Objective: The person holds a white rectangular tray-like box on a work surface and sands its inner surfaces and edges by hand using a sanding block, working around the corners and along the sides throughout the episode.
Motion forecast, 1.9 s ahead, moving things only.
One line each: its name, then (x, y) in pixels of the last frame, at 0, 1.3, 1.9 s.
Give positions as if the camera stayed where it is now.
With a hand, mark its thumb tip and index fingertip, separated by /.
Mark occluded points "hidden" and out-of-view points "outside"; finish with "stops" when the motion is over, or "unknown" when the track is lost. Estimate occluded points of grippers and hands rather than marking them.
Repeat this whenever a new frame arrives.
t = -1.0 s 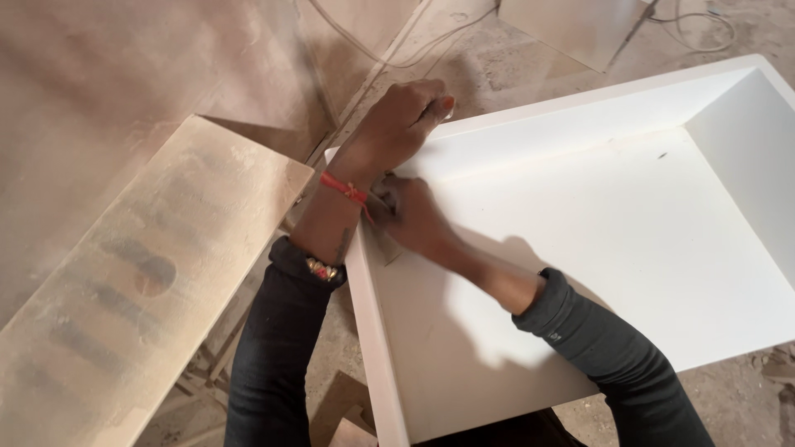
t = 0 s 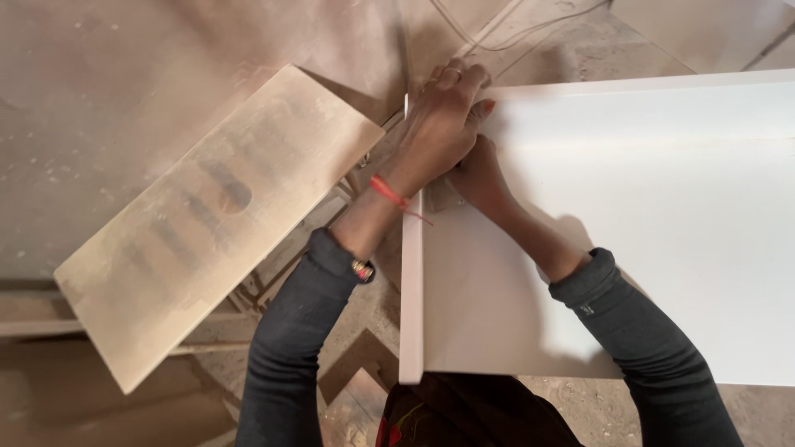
sanding block: (442, 191) (433, 234) (484, 267)
left hand: (494, 104)/(488, 82) (459, 62)/(442, 67) (473, 64)/(458, 64)
right hand: (441, 155)/(444, 149) (426, 229)/(443, 234) (474, 275)/(486, 265)

